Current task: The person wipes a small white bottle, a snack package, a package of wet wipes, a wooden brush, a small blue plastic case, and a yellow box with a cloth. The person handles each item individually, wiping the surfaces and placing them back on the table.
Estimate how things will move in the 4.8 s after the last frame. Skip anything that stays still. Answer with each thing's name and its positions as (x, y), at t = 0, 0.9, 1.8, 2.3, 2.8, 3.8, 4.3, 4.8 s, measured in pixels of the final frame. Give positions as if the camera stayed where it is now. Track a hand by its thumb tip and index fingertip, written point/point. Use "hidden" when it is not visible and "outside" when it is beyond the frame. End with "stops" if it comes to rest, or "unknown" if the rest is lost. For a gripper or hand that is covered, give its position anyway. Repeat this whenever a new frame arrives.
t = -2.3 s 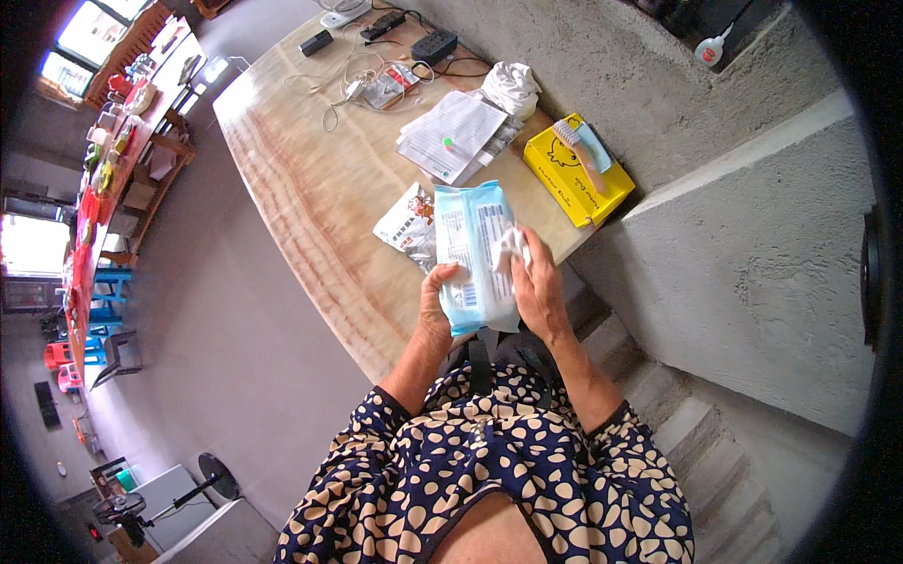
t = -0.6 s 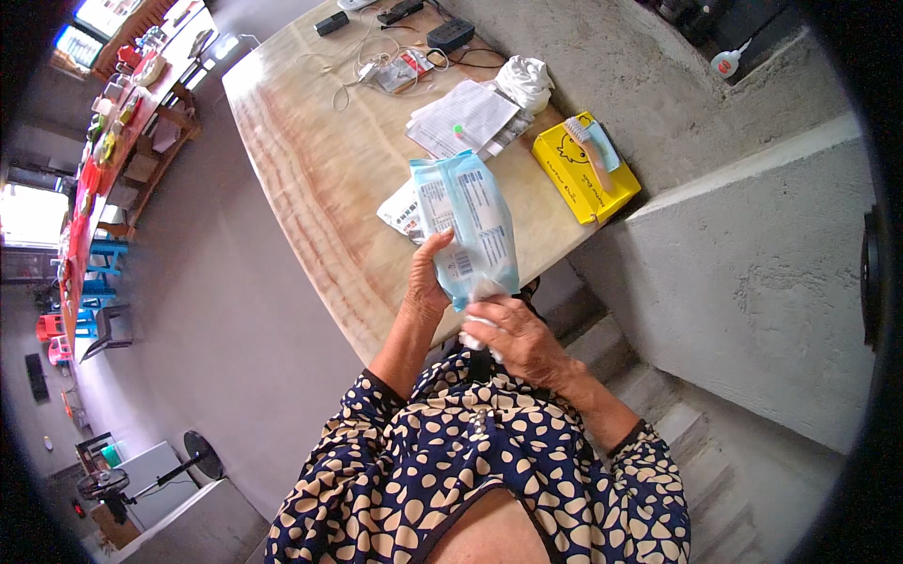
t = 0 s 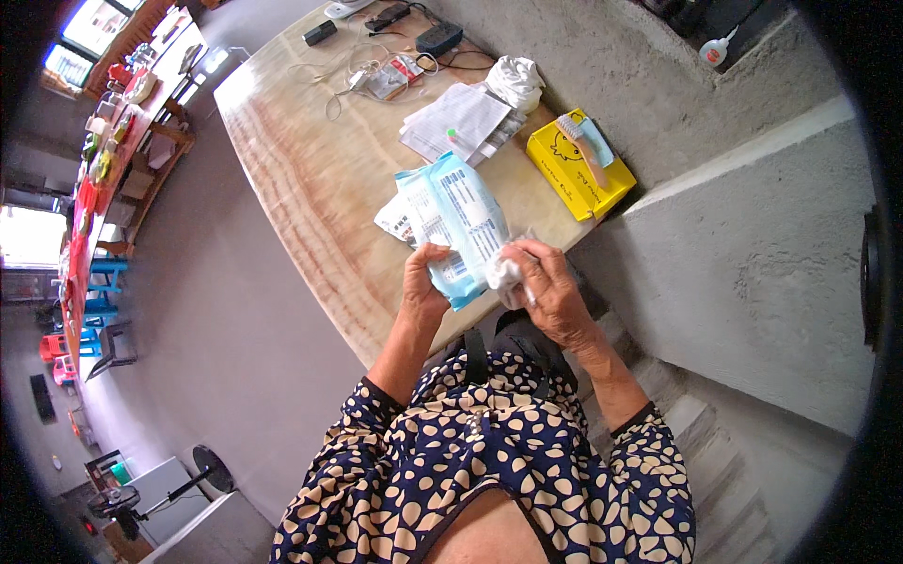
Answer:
blue and white wet wipes pack: (454, 228) (481, 251) (512, 303) (506, 293) (497, 251) (509, 289) (512, 283) (480, 242)
small crumpled white cloth: (506, 274) (527, 239) (488, 226) (488, 217) (500, 358) (487, 228) (507, 274) (483, 277)
left hand: (443, 254)/(453, 221) (470, 269)/(487, 248) (502, 307)/(507, 262) (446, 234)/(509, 239) (453, 229)/(506, 234) (478, 236)/(515, 235) (493, 239)/(509, 236) (444, 230)/(489, 223)
right hand: (524, 283)/(509, 250) (523, 251)/(531, 220) (495, 237)/(491, 203) (494, 232)/(488, 204) (503, 360)/(487, 346) (492, 242)/(483, 215) (514, 283)/(506, 259) (497, 299)/(478, 270)

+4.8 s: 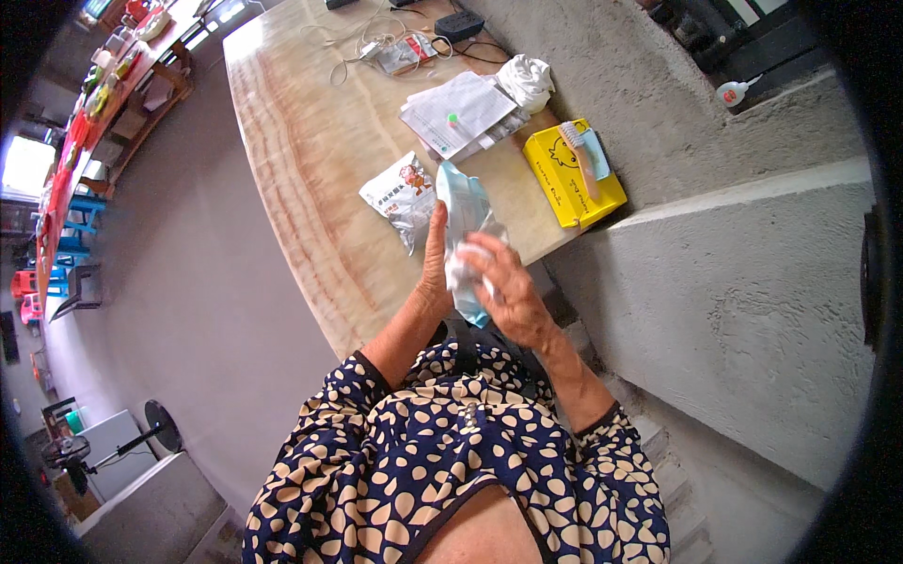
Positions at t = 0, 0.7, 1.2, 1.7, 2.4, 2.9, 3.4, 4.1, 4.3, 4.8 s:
blue and white wet wipes pack: (467, 228) (465, 234) (457, 242) (426, 227) (461, 265) (472, 229) (474, 236) (416, 216) (410, 213) (403, 221)
small crumpled white cloth: (466, 264) (511, 289) (493, 302) (423, 300) (484, 245) (506, 224) (505, 196) (531, 255) (597, 210) (604, 164)
left hand: (434, 210)/(478, 212) (428, 213)/(461, 198) (423, 207)/(458, 220) (414, 210)/(454, 222) (435, 220)/(462, 230) (478, 233)/(473, 221) (470, 231)/(471, 227) (412, 212)/(402, 209) (403, 211)/(394, 211) (400, 219)/(362, 219)
right hand: (476, 288)/(462, 256) (505, 303)/(505, 269) (482, 322)/(477, 310) (418, 325)/(405, 283) (477, 245)/(467, 225) (497, 232)/(514, 200) (510, 208)/(517, 176) (535, 260)/(534, 243) (592, 210)/(600, 200) (603, 172)/(610, 156)

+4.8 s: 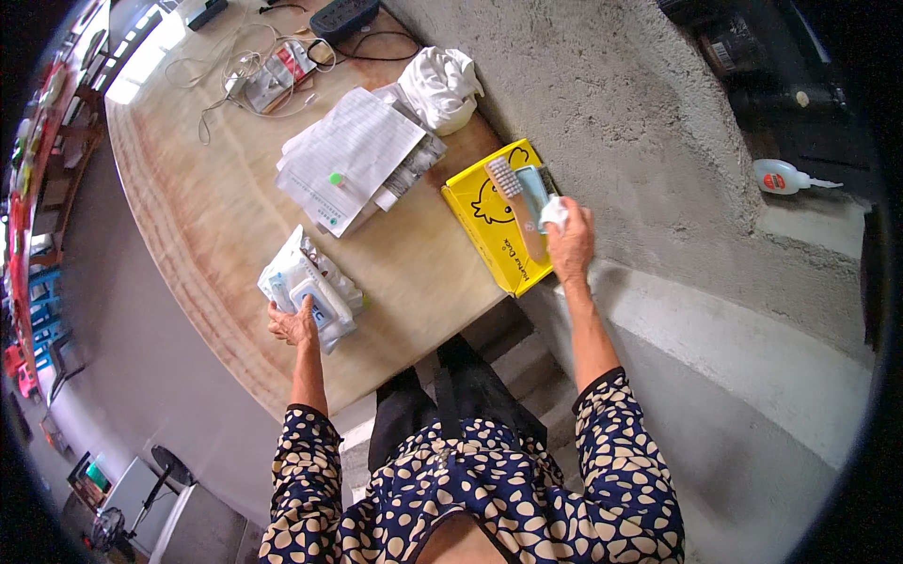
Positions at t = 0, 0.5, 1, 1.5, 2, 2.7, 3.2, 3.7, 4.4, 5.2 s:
small crumpled white cloth: (553, 213) (512, 228) (446, 310) (399, 349) (424, 454) (405, 450) (411, 423) (501, 360) (401, 361) (369, 452)
wooden brush with white bristles: (518, 206) (511, 205) (423, 282) (385, 325) (347, 369) (372, 405) (387, 404) (376, 425) (377, 400) (347, 386)
left hand: (309, 298)/(271, 304) (392, 290)/(381, 278) (415, 282)/(438, 269) (359, 344)/(420, 323) (329, 351)/(343, 320) (361, 388)/(365, 363) (401, 426)/(387, 382) (369, 411)/(384, 396) (349, 373)/(384, 362) (312, 359)/(347, 345)
right hand: (550, 224)/(562, 201) (513, 232)/(526, 219) (443, 317)/(448, 289) (402, 360)/(411, 327) (441, 456)/(416, 440) (421, 448)/(392, 454) (412, 426)/(401, 421) (492, 366)/(500, 351) (417, 374)/(412, 346) (388, 463)/(349, 455)

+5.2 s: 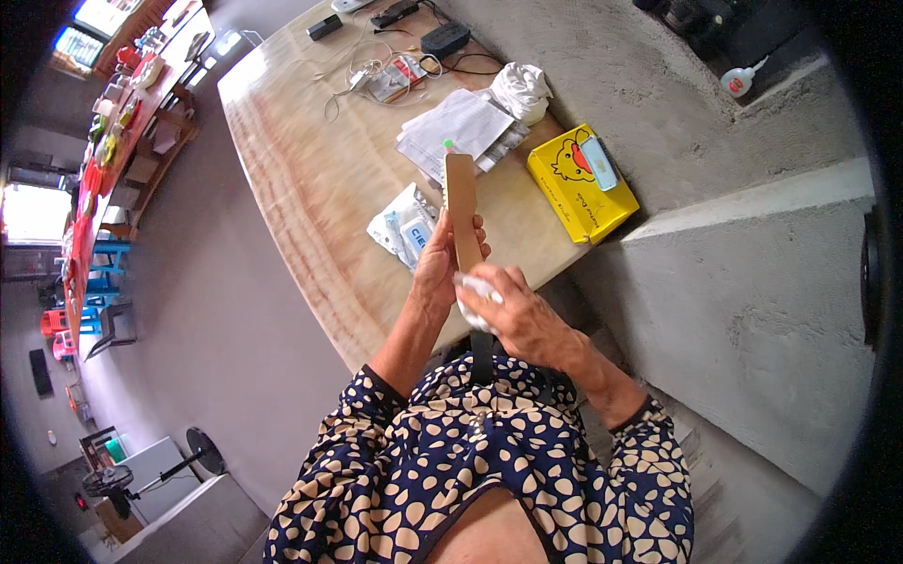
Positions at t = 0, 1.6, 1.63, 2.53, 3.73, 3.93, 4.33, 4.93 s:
small crumpled white cloth: (477, 299) (513, 311) (520, 285) (557, 250) (495, 324) (508, 225) (511, 276) (486, 255)
wooden brush with white bristles: (466, 237) (467, 258) (471, 261) (502, 267) (483, 263) (488, 265) (470, 251) (458, 215)
left hand: (440, 213)/(468, 208) (461, 233)/(467, 222) (465, 235)/(469, 221) (515, 300)/(512, 249) (461, 232)/(478, 216) (487, 244)/(484, 216) (461, 225)/(455, 208) (458, 202)/(465, 210)
right hand: (491, 321)/(460, 295) (526, 327)/(498, 302) (524, 313)/(499, 286) (570, 259)/(539, 225) (505, 314)/(486, 291) (517, 250)/(508, 218) (525, 290)/(506, 257) (502, 274)/(486, 239)

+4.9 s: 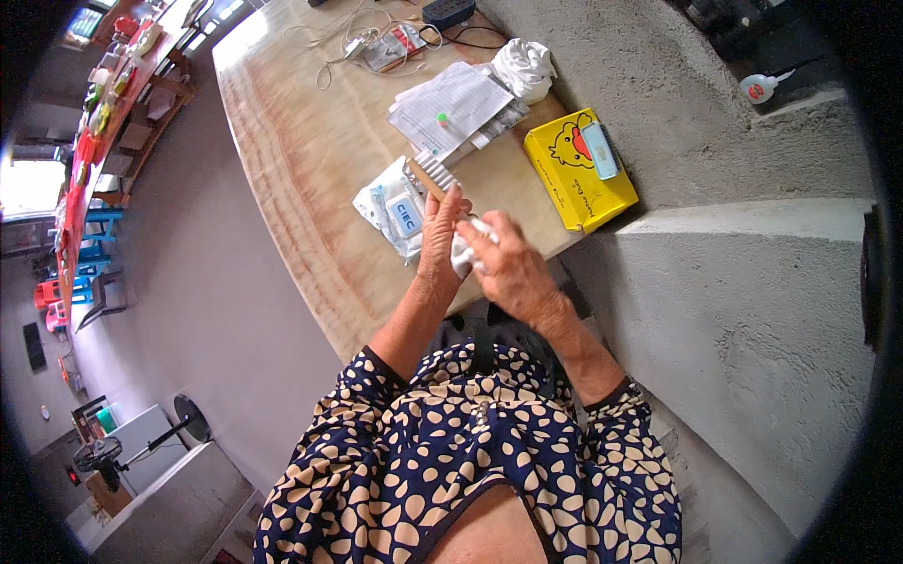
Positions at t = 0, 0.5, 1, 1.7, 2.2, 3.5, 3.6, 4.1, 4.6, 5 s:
small crumpled white cloth: (468, 244) (505, 226) (529, 204) (557, 189) (567, 183) (510, 208) (508, 262) (554, 182) (548, 232) (556, 297)
wooden brush with white bristles: (443, 197) (492, 201) (516, 178) (539, 222) (556, 224) (510, 203) (495, 210) (518, 241) (538, 242) (519, 223)
left hand: (443, 184)/(452, 192) (474, 186)/(502, 182) (503, 183)/(526, 178) (520, 190)/(537, 202) (547, 194)/(555, 199) (491, 175)/(513, 184) (484, 177)/(504, 184) (514, 207)/(534, 214) (529, 208)/(549, 224) (508, 196)/(506, 202)
right hand: (484, 265)/(470, 227) (512, 249)/(506, 213) (525, 222)/(523, 198) (559, 209)/(550, 180) (566, 198)/(573, 171) (521, 224)/(516, 199) (523, 268)/(509, 245) (556, 202)/(559, 175) (549, 251)/(543, 221) (563, 303)/(553, 280)

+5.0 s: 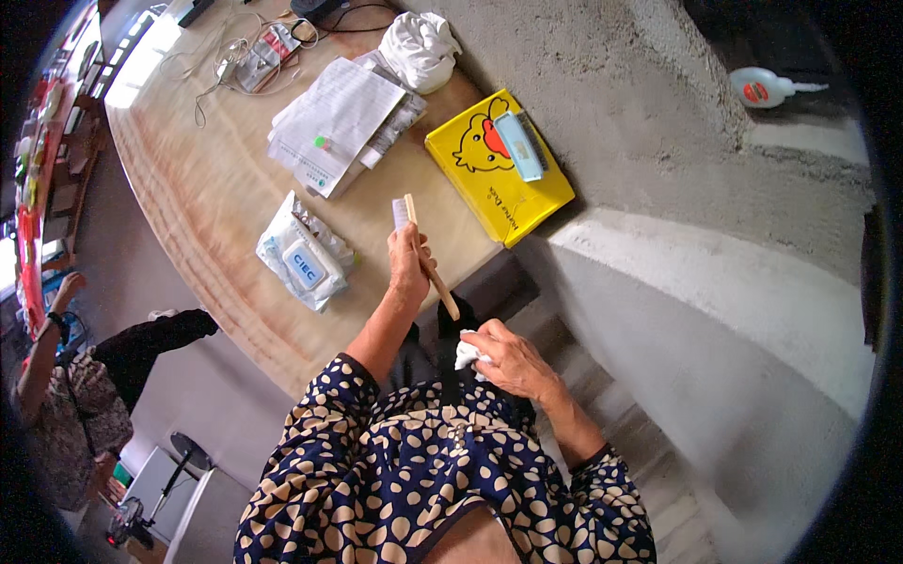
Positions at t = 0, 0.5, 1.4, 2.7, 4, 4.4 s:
small crumpled white cloth: (470, 352) (501, 325) (527, 315) (453, 235) (411, 334) (428, 275)
wooden brush with white bristles: (425, 258) (396, 241) (367, 242) stops
small light blue plastic brush: (521, 145) (521, 145) (514, 138) (438, 305) (403, 297) (414, 323)
left hand: (409, 223)/(411, 227) (392, 223)/(375, 227) (533, 153)/(509, 150) (433, 265)/(436, 258) (380, 272)/(412, 269) (378, 277)/(421, 272)
right hand: (478, 359)/(465, 332) (513, 336)/(504, 308) (537, 329)/(530, 299) (459, 253)/(445, 226) (428, 346)/(403, 326) (443, 305)/(434, 267)

